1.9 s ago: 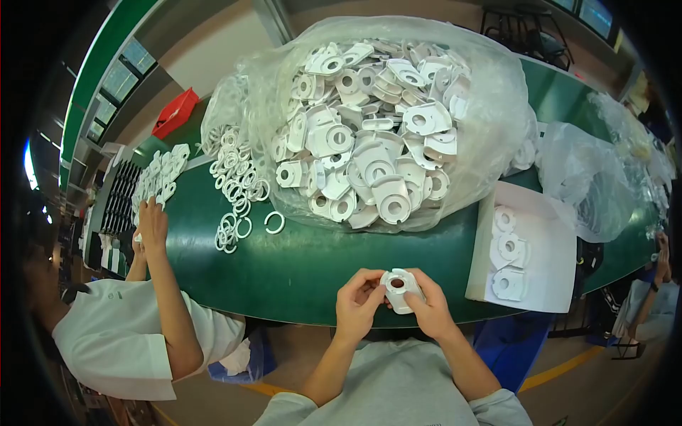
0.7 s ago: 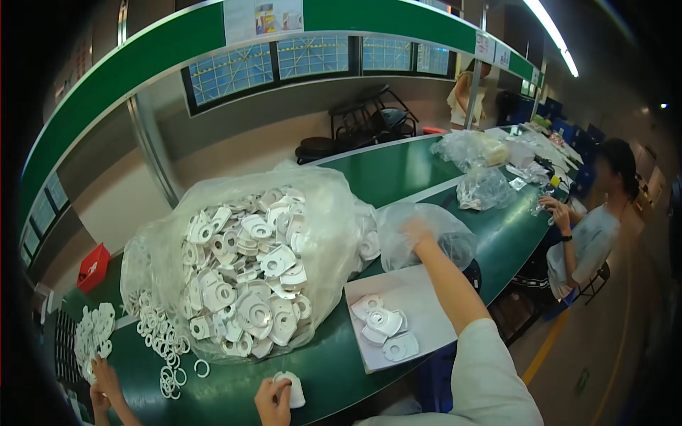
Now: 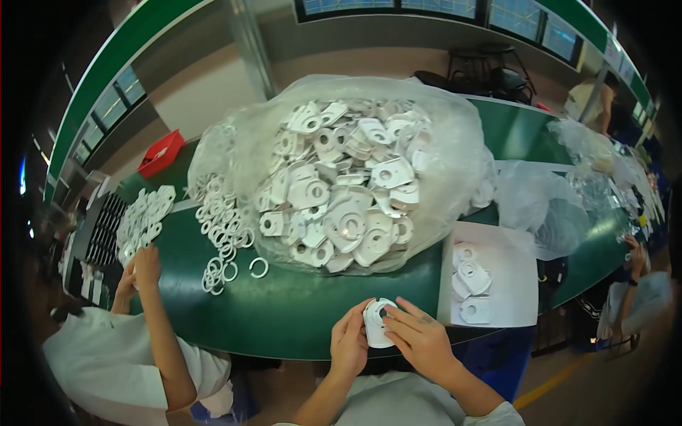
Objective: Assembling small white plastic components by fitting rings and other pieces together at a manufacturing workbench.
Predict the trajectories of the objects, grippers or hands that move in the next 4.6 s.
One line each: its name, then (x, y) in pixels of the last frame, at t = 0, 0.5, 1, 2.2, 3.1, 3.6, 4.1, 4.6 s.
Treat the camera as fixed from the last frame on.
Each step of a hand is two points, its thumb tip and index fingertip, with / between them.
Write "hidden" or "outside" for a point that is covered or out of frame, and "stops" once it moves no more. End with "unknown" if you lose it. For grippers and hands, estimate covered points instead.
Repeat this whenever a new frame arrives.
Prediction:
white plastic housing plate: (379, 323) (370, 326) (363, 335) (365, 323) (364, 324) stops
white C-shaped ring: hidden hidden hidden (327, 300) (360, 314) (359, 316) stops
small round plastic insert: (386, 313) (367, 317) (358, 326) (362, 313) hidden hidden hidden hidden
left hand: (362, 311)/(372, 300) (358, 319)/(359, 304) (326, 320)/(326, 311) (313, 303)/(319, 301) (339, 318)/(340, 313) (344, 322)/(344, 311) (346, 322)/(345, 311) (346, 321)/(348, 316)
right hand: (391, 334)/(388, 320) (382, 325)/(387, 292) (360, 330)/(352, 326) (374, 311)/(356, 310) (362, 327)/(355, 310) (363, 327)/(352, 310) (362, 332)/(354, 314) (363, 332)/(356, 318)

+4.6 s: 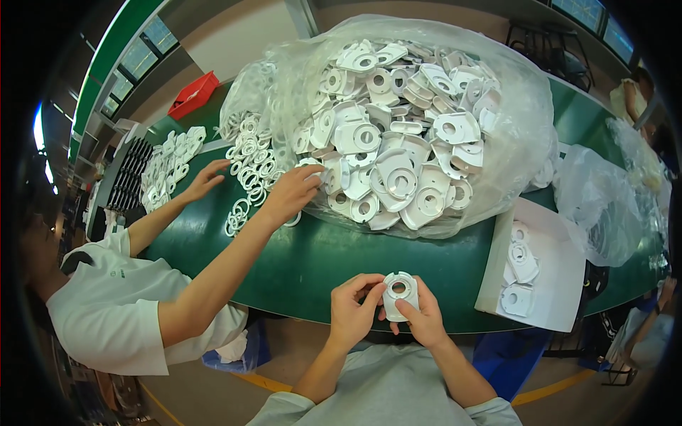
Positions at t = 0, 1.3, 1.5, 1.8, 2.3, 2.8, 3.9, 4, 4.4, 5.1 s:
white plastic housing plate: (400, 296) (393, 316) (391, 301) (391, 299) (435, 315) (518, 268) stops
white plastic housing plate: (397, 178) (397, 178) (397, 178) (397, 178) (397, 178) (387, 177) (409, 292) (411, 294) (410, 300) (397, 302)
white C-shaped ring: (399, 286) (390, 307) (388, 294) (389, 289) (434, 306) hidden hidden hidden hidden hidden
small round plastic insert: hidden hidden hidden hidden hidden hidden (604, 207) (605, 207) (577, 255) (405, 294)
left hand: (382, 286)/(384, 280) (386, 296)/(386, 292) (391, 300)/(390, 275) (374, 293)/(383, 276) (380, 292)/(387, 277) (382, 181)/(372, 150) (408, 301)/(407, 282) (409, 303)/(407, 285) (411, 310)/(412, 279) (395, 299)/(392, 283)
right hand: (398, 301)/(392, 283) (397, 299)/(386, 309) (409, 282)/(387, 290) (404, 287)/(384, 286) (447, 319)/(435, 297) (579, 242)/(578, 233) (602, 212)/(604, 210) (605, 210)/(606, 209) (581, 265)/(582, 258) (416, 310)/(417, 283)

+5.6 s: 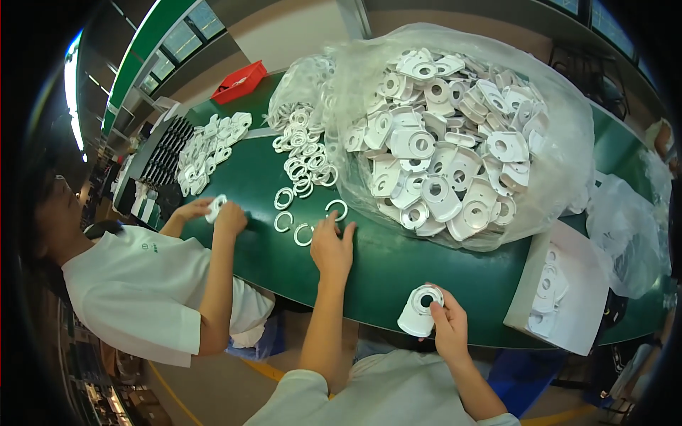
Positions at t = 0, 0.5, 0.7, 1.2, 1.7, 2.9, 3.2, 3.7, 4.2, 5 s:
white C-shaped ring: (337, 210) (420, 290) (422, 300) (425, 302) (427, 299) (430, 299) (426, 301) (426, 299) (431, 300) (432, 306)
left hand: (354, 225)/(346, 220) (396, 301)/(400, 294) (399, 313)/(411, 308) (391, 299)/(398, 286) (410, 301)/(413, 286) (405, 292)/(410, 287) (411, 291)/(411, 286) (413, 291)/(413, 287) (411, 292)/(414, 285) (415, 304)/(419, 295)
right hand: (435, 302)/(427, 290) (436, 296)/(413, 296) (428, 304)/(414, 292) (423, 317)/(421, 284) (426, 312)/(423, 281) (424, 318)/(427, 280) (423, 316)/(422, 281) (428, 313)/(425, 280) (425, 318)/(430, 278) (429, 313)/(425, 304)

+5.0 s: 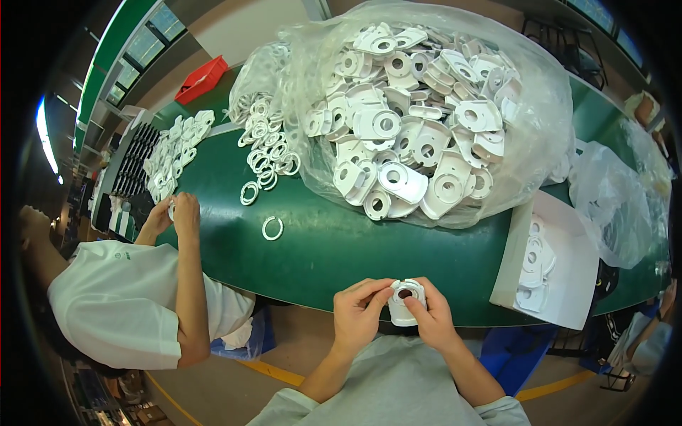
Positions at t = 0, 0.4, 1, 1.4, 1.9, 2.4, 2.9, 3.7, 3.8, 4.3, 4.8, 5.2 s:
white plastic housing plate: (406, 302) (404, 302) (401, 315) (405, 315) (416, 315) (419, 316) (420, 343) (420, 304) (420, 304) (540, 265) stops
white C-shaped ring: (405, 294) (404, 293) (400, 304) (404, 307) (411, 311) (413, 311) (414, 304) (414, 295) (415, 296) hidden hidden hidden
left hand: (389, 291)/(392, 281) (391, 288)/(393, 279) (390, 303)/(394, 290) (397, 300)/(401, 289) (396, 307)/(401, 294) (400, 310)/(402, 300) (409, 342)/(407, 338) (401, 301)/(409, 277) (401, 305)/(408, 278) (287, 192)/(280, 184) (291, 188)/(284, 180) (284, 185)/(287, 168)
right hand: (405, 299)/(401, 289) (413, 289)/(402, 290) (403, 301)/(393, 299) (410, 298)/(401, 301) (427, 283)/(410, 301) (414, 314)/(411, 307) (419, 343)/(419, 337) (422, 310)/(414, 286) (421, 310)/(415, 285) (554, 274)/(556, 250) (596, 201)/(596, 201) (580, 195)/(584, 180)

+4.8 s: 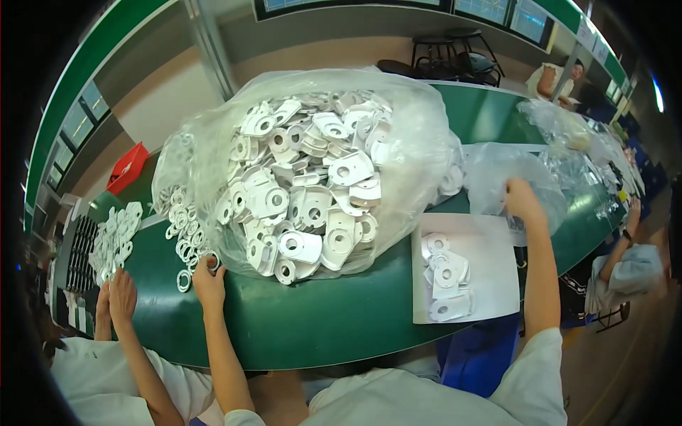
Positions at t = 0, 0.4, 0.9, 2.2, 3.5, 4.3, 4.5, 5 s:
white plastic housing plate: (257, 250) (257, 250) (259, 258) (349, 313) (339, 337) (348, 327) (349, 328) (354, 330)
white C-shaped ring: (211, 262) (218, 264) (244, 258) (334, 343) (341, 335) (342, 319) stops
small round plastic insert: hidden hidden (497, 210) (372, 305) (342, 336) hidden hidden hidden
left hand: (221, 268)/(213, 261) (212, 267)/(211, 252) (251, 264)/(248, 261) (326, 328)/(336, 331) (319, 327)/(321, 320) (327, 327)/(319, 311) (333, 331)/(324, 310) (335, 335)/(326, 319)
right hand: (504, 193)/(504, 193) (490, 192)/(491, 178) (499, 202)/(500, 205) (382, 317)/(379, 311) (360, 342)/(348, 338) (346, 337)/(342, 314) (347, 336)/(342, 316) (348, 340)/(344, 321)

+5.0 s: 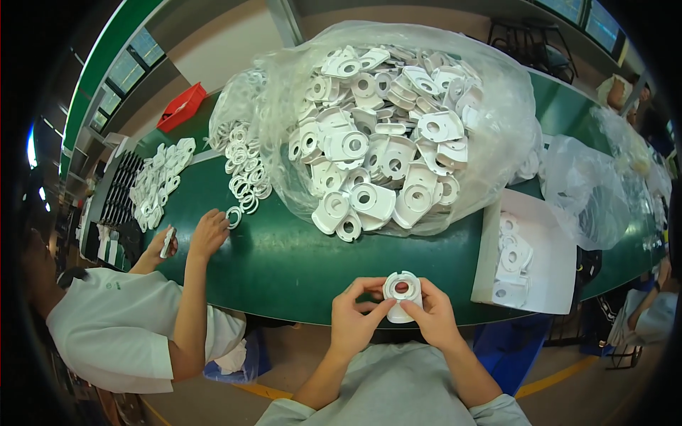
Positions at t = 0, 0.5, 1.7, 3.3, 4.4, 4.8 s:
white plastic housing plate: (402, 296) (401, 305) (393, 308) (516, 258) stops
white plastic housing plate: (330, 211) (330, 211) (330, 211) (330, 211) (324, 214) (315, 204)
white C-shaped ring: (402, 286) (399, 296) (389, 300) hidden hidden hidden
white C-shaped ring: hidden hidden hidden (233, 204) (297, 206) (287, 210)
left hand: (390, 297)/(384, 279) (383, 300)/(384, 286) (393, 304)/(392, 281) (235, 201)/(235, 199) (307, 218)/(302, 209) (301, 218)/(294, 220)
right hand: (401, 305)/(400, 284) (401, 311)/(394, 288) (411, 287)/(393, 299) (574, 178)/(572, 172) (556, 195)/(565, 167) (582, 198)/(586, 188)

